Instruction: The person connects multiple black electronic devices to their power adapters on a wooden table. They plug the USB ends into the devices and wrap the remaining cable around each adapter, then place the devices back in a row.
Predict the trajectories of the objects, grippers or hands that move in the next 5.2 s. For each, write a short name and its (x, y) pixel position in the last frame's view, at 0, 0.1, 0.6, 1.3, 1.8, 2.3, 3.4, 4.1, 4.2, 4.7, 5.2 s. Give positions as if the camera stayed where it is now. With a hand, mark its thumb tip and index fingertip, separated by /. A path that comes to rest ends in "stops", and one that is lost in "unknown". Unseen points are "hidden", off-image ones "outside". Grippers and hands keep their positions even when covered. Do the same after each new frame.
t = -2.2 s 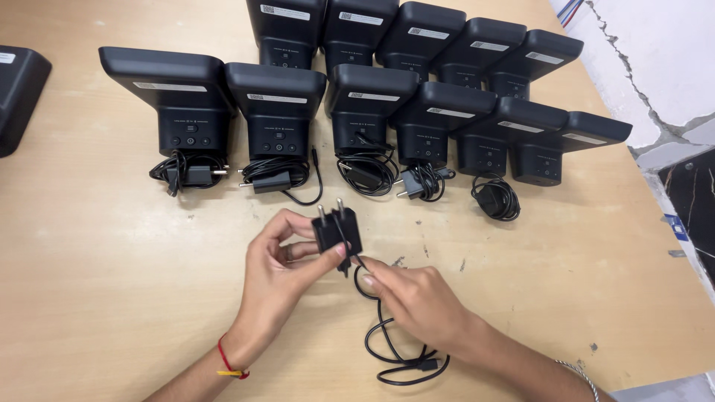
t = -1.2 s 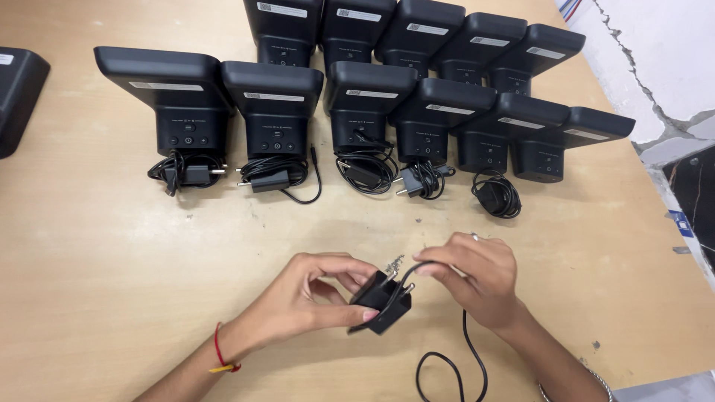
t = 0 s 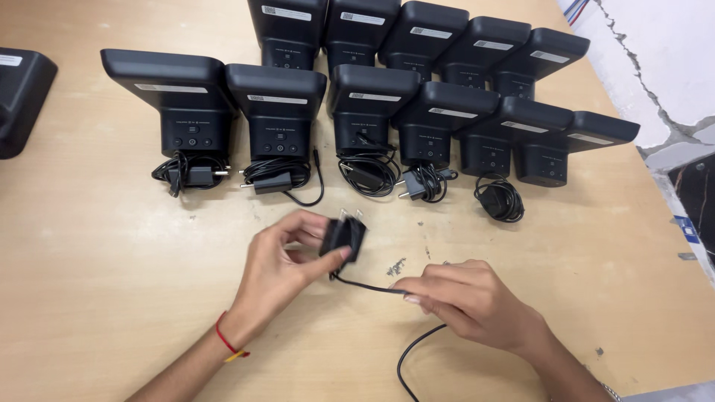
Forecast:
black power adapter with cable: (343, 240) (363, 273) (347, 241) (366, 282) (349, 255) (345, 254) (350, 260) (338, 234) (322, 219) (352, 269) (367, 275)
left hand: (347, 263)/(341, 235) (357, 291)/(359, 259) (348, 255)/(336, 241) (356, 293)/(360, 263) (341, 261)/(338, 245) (346, 269)/(348, 239) (353, 276)/(351, 247) (331, 243)/(327, 223) (323, 235)/(313, 216) (353, 285)/(356, 249) (370, 297)/(369, 248)
right hand: (421, 293)/(405, 277) (424, 280)/(415, 266) (362, 301)/(352, 274) (406, 292)/(404, 279) (366, 299)/(342, 284) (398, 299)/(396, 285) (391, 296)/(395, 286) (360, 301)/(345, 272) (356, 317)/(339, 289) (377, 294)/(375, 278) (383, 267)/(374, 254)

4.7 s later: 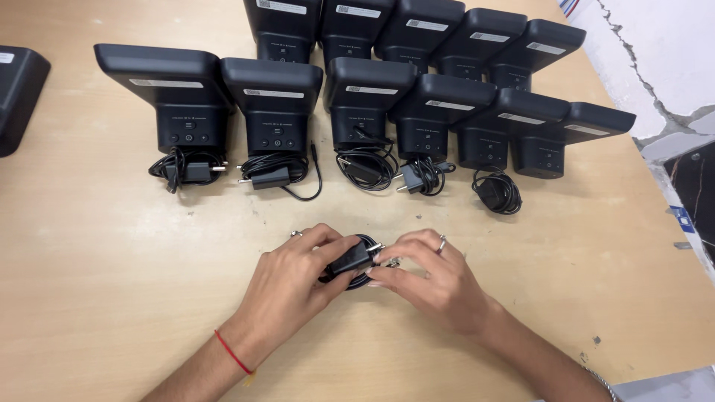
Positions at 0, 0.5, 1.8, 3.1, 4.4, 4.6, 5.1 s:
black power adapter with cable: (351, 260) (366, 266) (358, 255) (358, 253) (350, 257) stops
left hand: (353, 276)/(355, 241) (370, 288)/(367, 239) (359, 268)/(352, 240) (357, 257)/(355, 239) (362, 264)/(361, 246) stops
right hand: (376, 285)/(374, 268) (382, 258)/(373, 245) (382, 255)/(375, 244) (377, 264)/(374, 236) (379, 268)/(376, 239) (380, 265)/(375, 241) (382, 262)/(377, 239)

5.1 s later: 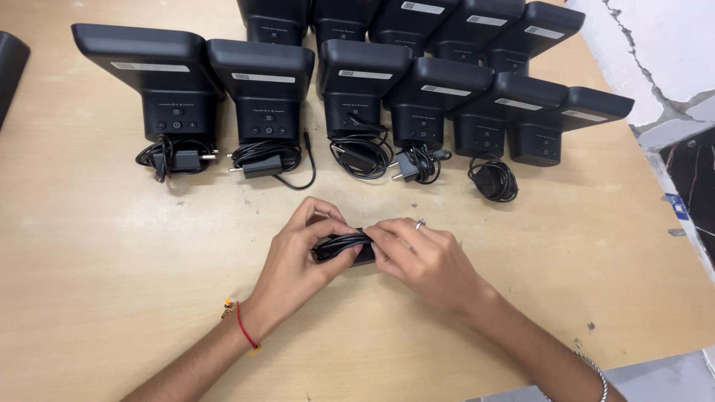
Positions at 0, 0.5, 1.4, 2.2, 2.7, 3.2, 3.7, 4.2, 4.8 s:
black power adapter with cable: (345, 248) (358, 221) (349, 247) (355, 231) (368, 245) (515, 257) (534, 191) (528, 178) (524, 184)
left hand: (355, 253)/(355, 235) (356, 246)/(333, 197) (314, 209)/(333, 213) (341, 229)/(341, 196) (366, 252)/(361, 214) (377, 269)/(373, 226) (376, 267)/(372, 229) (377, 266)/(373, 230) (332, 285)/(330, 243)
right hand: (376, 252)/(372, 229) (384, 231)/(380, 215) (379, 249)/(367, 238) (383, 236)/(375, 214) (357, 283)/(371, 196) (515, 276)/(521, 233) (537, 208)/(545, 167) (518, 198)/(537, 148) (507, 244)/(515, 203)

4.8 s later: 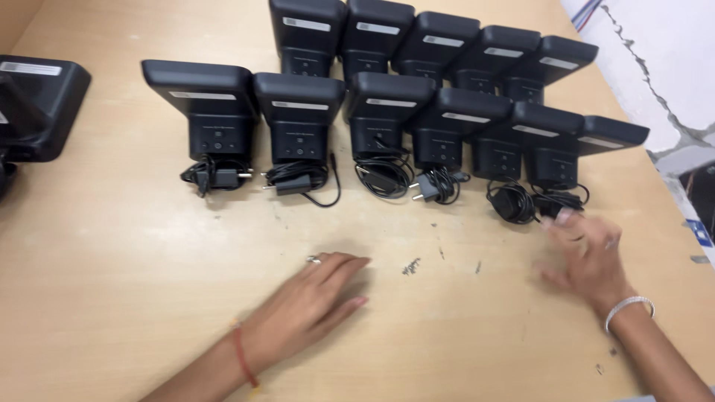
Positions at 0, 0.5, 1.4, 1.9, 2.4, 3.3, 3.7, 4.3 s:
black power adapter with cable: (5, 176) outside outside outside outside (20, 172) (36, 161) outside
left hand: (357, 299)/(357, 259) (6, 201)/outside outside outside/(11, 168) (12, 183)/(13, 158) outside/(23, 160) outside/(5, 195) (26, 196)/outside
right hand: (529, 266)/(537, 225) (254, 330)/(223, 305) (28, 200)/(33, 143) (61, 191)/(59, 150) (53, 180)/(50, 152) (66, 170)/(67, 145) (81, 164)/(62, 136) (61, 182)/(75, 177)

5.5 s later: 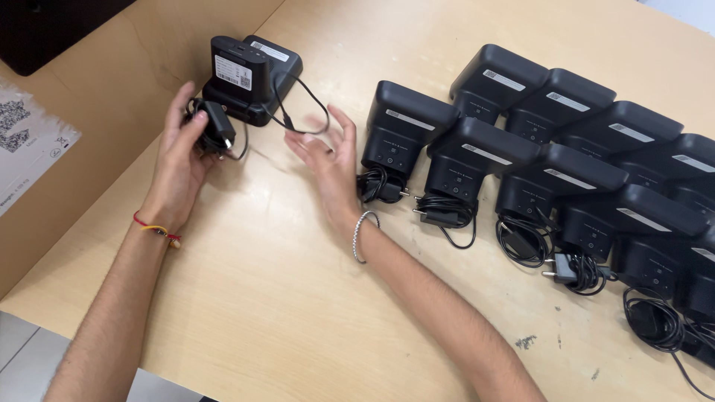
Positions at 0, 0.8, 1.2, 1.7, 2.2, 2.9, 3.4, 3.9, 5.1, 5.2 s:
black power adapter with cable: (214, 126) (255, 161) (245, 165) (233, 177) (265, 149) (292, 186) (271, 178) (219, 164) (285, 208) (305, 227)
left hand: (202, 115)/(194, 84) (269, 182)/(247, 112) (253, 174)/(260, 135) (265, 179)/(248, 168) (236, 149)/(218, 117) (299, 207)/(300, 159) (283, 188)/(267, 150) (246, 153)/(234, 148) (308, 207)/(290, 195) (328, 229)/(314, 217)
right hand: (309, 135)/(329, 107) (316, 130)/(296, 137) (312, 135)/(291, 141) (325, 136)/(301, 140) (332, 164)/(312, 166) (368, 328)/(368, 331) (483, 283)/(481, 300) (575, 265)/(566, 283) (445, 297)/(458, 247) (386, 300)/(400, 243)

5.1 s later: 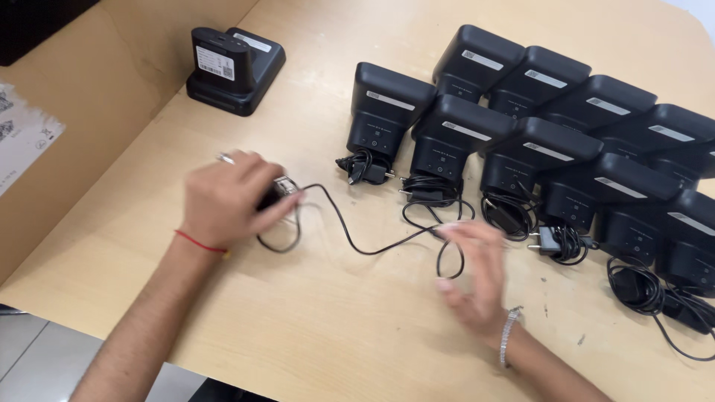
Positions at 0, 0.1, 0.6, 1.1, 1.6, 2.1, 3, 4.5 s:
black power adapter with cable: (269, 193) (290, 211) (297, 225) (291, 213) (168, 126) (92, 94) (77, 22) (302, 173)
left hand: (292, 191)/(273, 180) (313, 213)/(298, 202) (322, 229)/(303, 197) (305, 217)/(298, 202) (140, 88)/(170, 109) (76, 84)/(123, 103) (95, 41)/(52, 28) (256, 91)/(207, 56)
right hand: (429, 274)/(441, 225) (372, 279)/(385, 223) (333, 226)/(330, 215) (317, 255)/(326, 217) (372, 196)/(368, 223) (435, 172)/(414, 204) (359, 209)/(368, 239) (416, 261)/(399, 242)

